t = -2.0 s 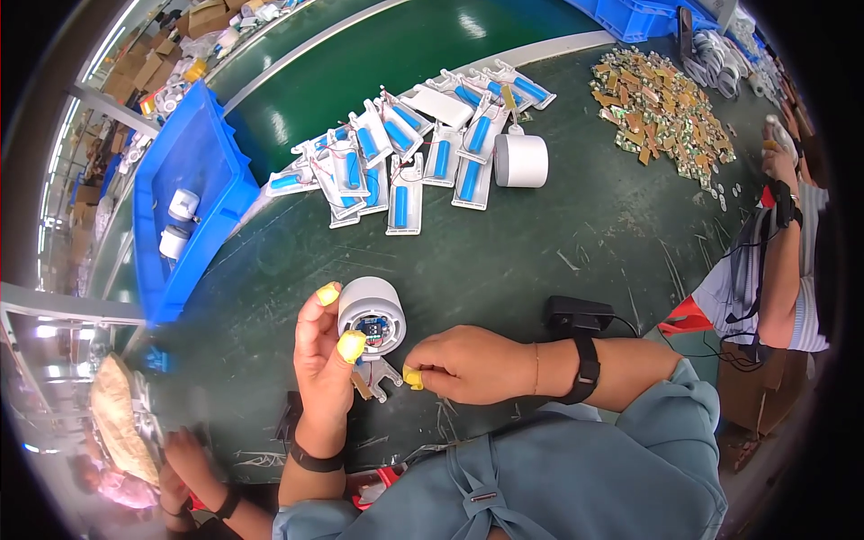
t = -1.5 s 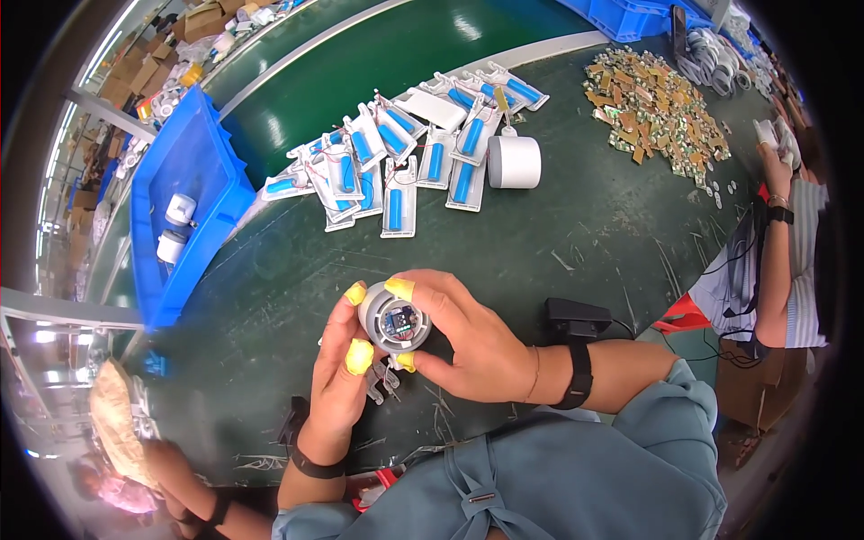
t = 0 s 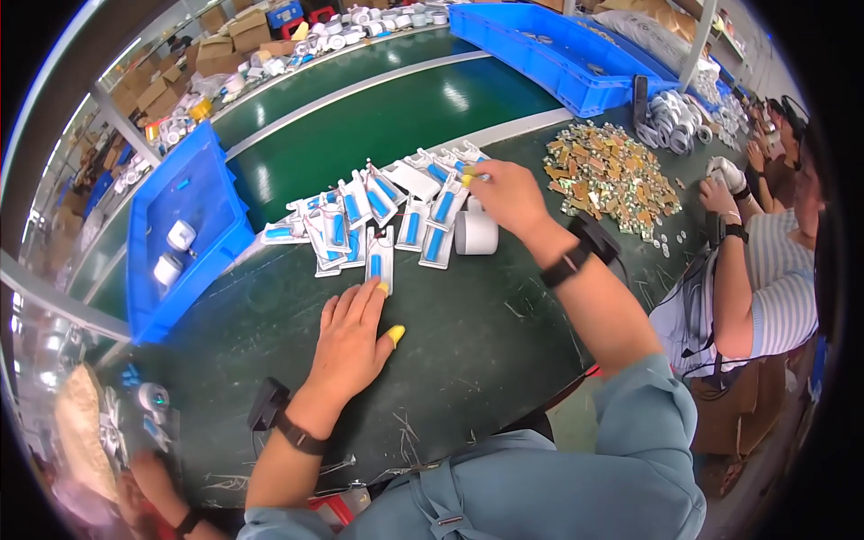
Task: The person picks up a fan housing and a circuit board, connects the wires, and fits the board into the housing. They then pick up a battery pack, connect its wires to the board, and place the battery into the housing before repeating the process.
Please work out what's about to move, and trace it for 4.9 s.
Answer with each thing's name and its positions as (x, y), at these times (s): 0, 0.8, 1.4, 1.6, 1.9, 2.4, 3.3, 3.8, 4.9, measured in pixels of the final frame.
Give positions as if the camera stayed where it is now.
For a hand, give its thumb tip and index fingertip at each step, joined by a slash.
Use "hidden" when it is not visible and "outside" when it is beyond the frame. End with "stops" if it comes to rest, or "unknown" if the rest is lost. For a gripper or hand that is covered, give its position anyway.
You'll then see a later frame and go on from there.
white and grey fan housing: (475, 232) (435, 317) (397, 306) (392, 313) (393, 307) (392, 307) (395, 304) (395, 307) (394, 315)
white case with blue battery: (378, 265) (343, 343) (350, 371) (348, 373) (365, 385) (369, 394) (361, 391) (363, 394) (364, 404)
left hand: (388, 335)/(381, 292) (343, 380)/(338, 365) (331, 367)/(337, 351) (332, 371)/(339, 361) (362, 387)/(365, 369) (370, 389)/(371, 378) (371, 385)/(373, 369) (372, 389)/(375, 373) (374, 400)/(377, 384)
right hand: (471, 186)/(476, 178) (420, 391)/(410, 379) (400, 383)/(392, 365) (390, 387)/(385, 379) (390, 383)/(386, 377) (390, 383)/(386, 377) (406, 371)/(391, 369) (407, 381)/(400, 383) (409, 388)/(402, 390)

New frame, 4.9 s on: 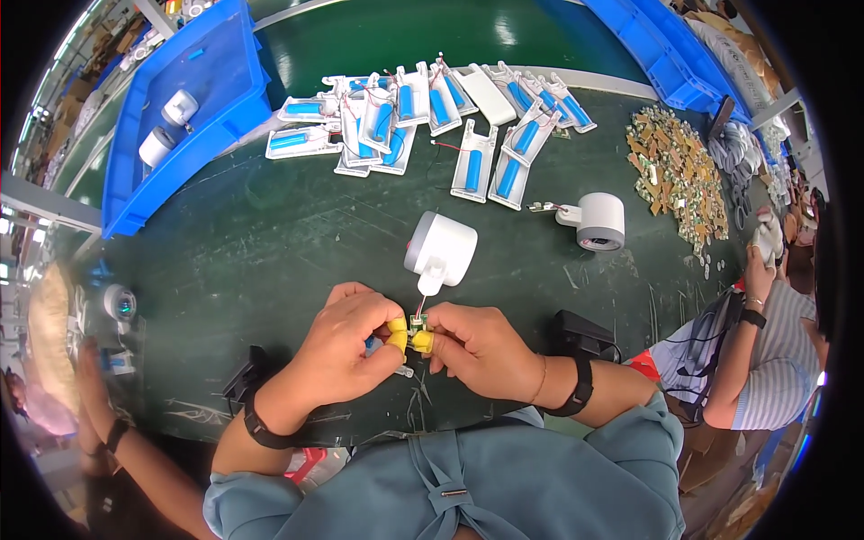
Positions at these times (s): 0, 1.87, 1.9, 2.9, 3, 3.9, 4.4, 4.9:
white and grey fan housing: (441, 247) (431, 271) (431, 271) (424, 284) (401, 301) (127, 318) stops
white case with blue battery: (377, 351) (347, 347) (347, 347) (293, 335) (266, 330) (132, 354) (132, 354) hidden
white case with blue battery: hidden hidden hidden hidden hidden hidden (331, 231) (341, 252)
white case with blue battery: (394, 147) (394, 147) (394, 147) (394, 147) (394, 147) (394, 147) (396, 200) (415, 225)
white case with blue battery: (381, 121) (381, 121) (381, 121) (381, 121) (381, 121) (373, 187) (369, 220) (340, 251)
white case with blue battery: hidden hidden hidden hidden hidden hidden (269, 200) (242, 242)
white case with blue battery: hidden hidden hidden hidden hidden hidden (311, 176) (294, 202)
white case with blue battery: hidden hidden hidden hidden hidden hidden (365, 139) (352, 160)
white case with blue battery: (410, 100) (410, 100) (410, 100) (410, 100) (410, 100) (410, 100) (415, 129) (403, 136)
left hand: (387, 345)/(397, 328) (364, 278)/(369, 207) (368, 280)/(374, 209) (379, 339)/(369, 274) (344, 332)/(340, 275) (389, 133)/(368, 79) (344, 208)/(334, 173) (358, 303)/(349, 262)
right hand: (432, 338)/(423, 338) (415, 366)/(402, 369) (414, 366)/(401, 369) (424, 391)/(413, 388) (425, 388)/(412, 385) (416, 372)/(401, 374) (416, 359)/(404, 349) (521, 231)/(520, 219)

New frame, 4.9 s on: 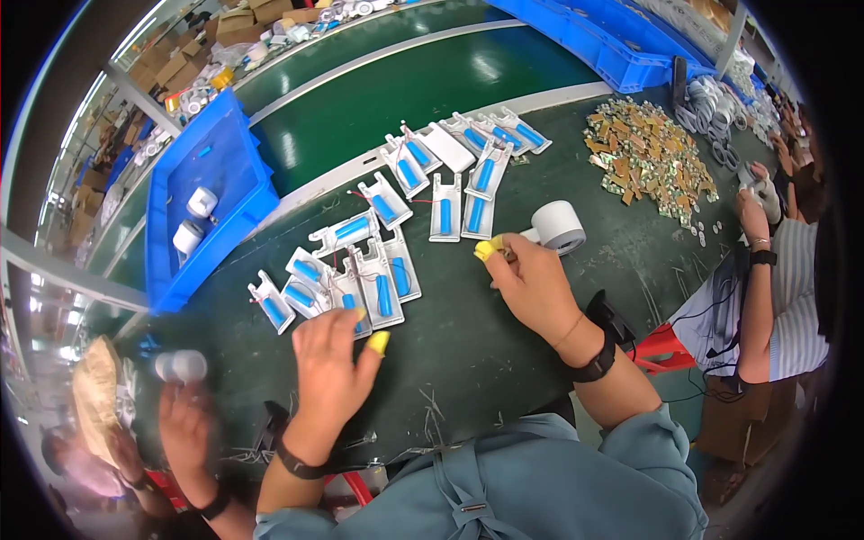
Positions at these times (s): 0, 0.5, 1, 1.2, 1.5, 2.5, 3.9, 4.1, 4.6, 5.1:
white and grey fan housing: (559, 227) (520, 248) (488, 306) (488, 306) (487, 306) (485, 310) (467, 329) (460, 330) (453, 331) (250, 404)
white case with blue battery: (350, 305) (388, 363) (390, 384) (388, 387) (405, 382) hidden (391, 401) (389, 401) (373, 391) (267, 404)
left hand: (370, 344)/(356, 312) (362, 390)/(370, 374) (374, 372)/(357, 349) (373, 364)/(364, 347) (390, 374)/(393, 363) (422, 390)/(425, 365) (407, 399)/(416, 383) (405, 402)/(415, 384) (388, 400)/(395, 380) (209, 402)/(204, 389)
right hand: (497, 259)/(496, 249) (536, 314)/(531, 297) (458, 372)/(444, 371) (458, 377)/(445, 369) (454, 379)/(442, 372) (457, 384)/(446, 377) (453, 399)/(433, 382) (445, 400)/(431, 385) (435, 404)/(430, 391) (491, 316)/(488, 286)

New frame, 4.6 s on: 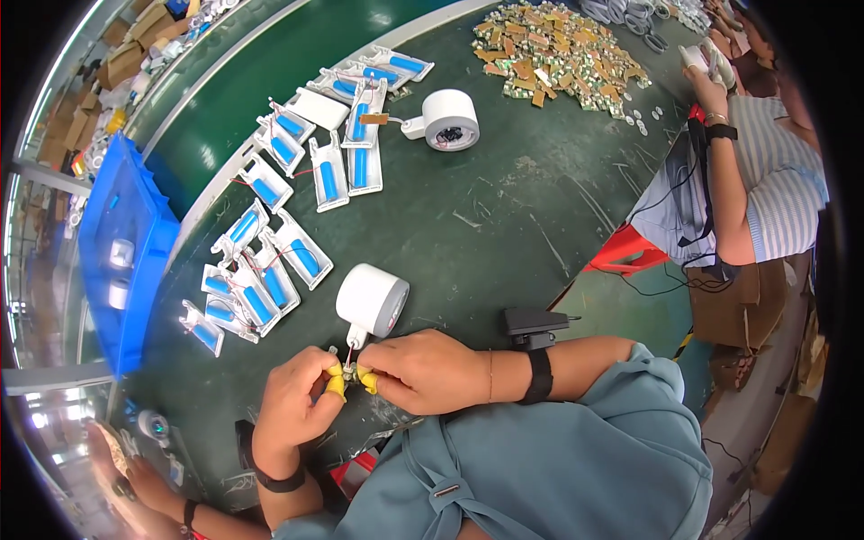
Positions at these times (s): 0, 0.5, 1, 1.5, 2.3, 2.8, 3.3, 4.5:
white and grey fan housing: (373, 300) (225, 432) (185, 440) stops
white and grey fan housing: (450, 120) (450, 120) (436, 118) (443, 179) (386, 240) (370, 255) (333, 272) (324, 281)
white case with blue battery: (324, 382) (238, 427) (181, 453) stops
white case with blue battery: (304, 255) (304, 255) (292, 254) (335, 378) (338, 363) (333, 371) (336, 380) (325, 381)
left hand: (333, 390)/(332, 369) (191, 444)/(182, 433) (347, 321)/(321, 276) (312, 392)/(303, 376) (339, 354)/(333, 331) (341, 360)/(337, 342) (343, 366)/(341, 350) (332, 377)/(333, 359)
right hand: (380, 382)/(370, 369) (399, 275)/(386, 243) (387, 169)/(393, 174) (433, 258)/(418, 256) (372, 327)/(357, 325) (376, 336)/(360, 334) (379, 340)/(357, 335) (367, 354)/(363, 361)

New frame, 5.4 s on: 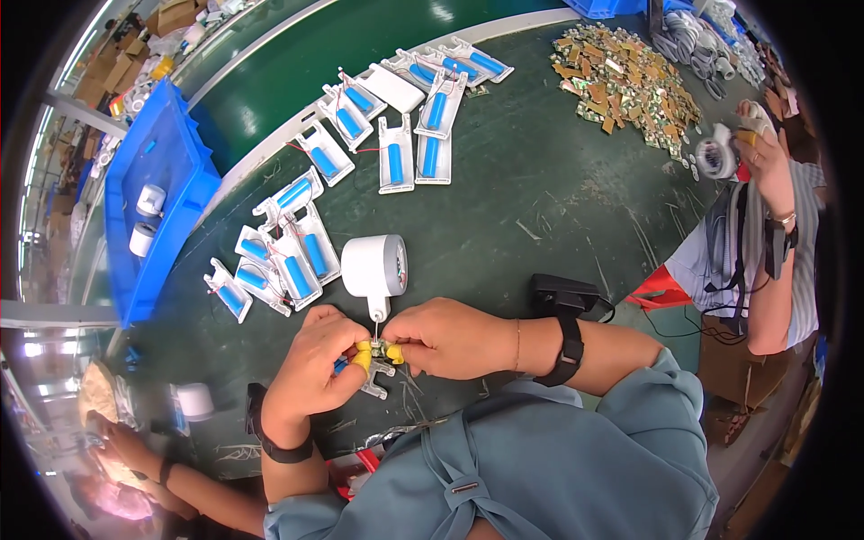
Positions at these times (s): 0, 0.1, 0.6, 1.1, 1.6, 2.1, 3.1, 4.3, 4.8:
white and grey fan housing: (374, 266) (372, 273) (320, 345) (209, 387) stops
white and grey fan housing: (715, 157) (715, 157) (715, 157) (715, 157) (468, 162) (460, 190) (431, 236) (428, 251) (428, 260)
white case with blue battery: (351, 370) (347, 372) (267, 395) (237, 397) (210, 399) (187, 399) stops
white case with blue battery: (296, 274) (296, 274) (296, 274) (296, 274) (315, 323) (322, 344) (402, 372) (410, 381) (387, 380)
white case with blue battery: (317, 251) (317, 251) (317, 251) (317, 251) (332, 279) (351, 291) stops
left hand: (357, 364)/(363, 348) (352, 370)/(359, 354) (262, 393)/(264, 378) (243, 347)/(225, 320) (306, 360)/(311, 349) (294, 331)/(285, 308) (403, 340)/(409, 326) (412, 351)/(411, 327) (390, 354)/(398, 336)
right hand: (404, 352)/(399, 353) (403, 350)/(396, 351) (400, 355)/(392, 356) (482, 271)/(472, 235) (497, 258)/(486, 250) (451, 277)/(439, 275) (449, 324)/(439, 328) (447, 336)/(435, 337) (438, 348)/(428, 346)

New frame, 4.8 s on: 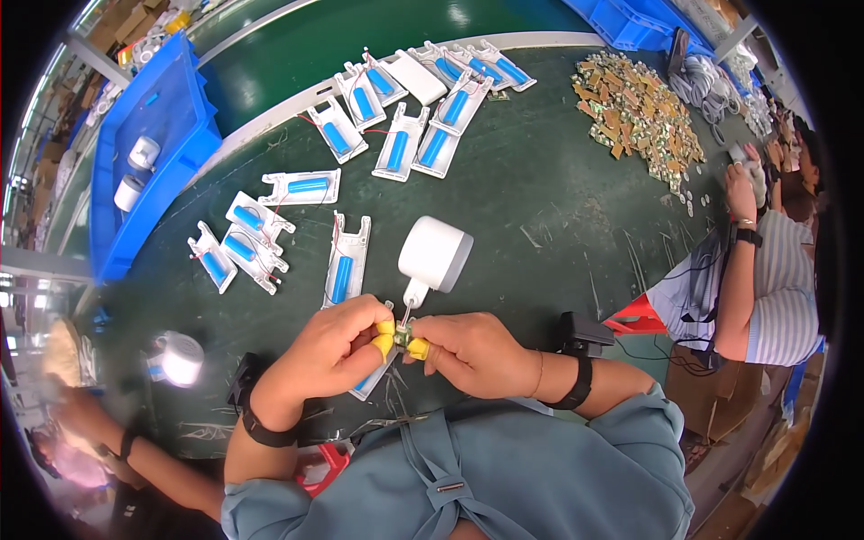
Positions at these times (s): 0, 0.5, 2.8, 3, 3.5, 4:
white and grey fan housing: (435, 254) (406, 265) (165, 365) stops
white and grey fan housing: hidden hidden (480, 143) (480, 143) (477, 149) (413, 218)
white case with blue battery: (374, 371) (375, 375) (143, 352) stops
white case with blue battery: (344, 274) (344, 274) (338, 272) (333, 292) (325, 330) (322, 339)
left hand: (377, 345)/(388, 327) (371, 356)/(383, 335) (340, 253)/(345, 235) (331, 273)/(338, 258) (327, 297)/(333, 280) (326, 305)/(331, 299)
right hand: (427, 344)/(417, 341) (414, 354)/(405, 348) (425, 348)/(414, 336) (438, 301)/(431, 284) (420, 201)/(412, 206) (373, 290)/(366, 293)

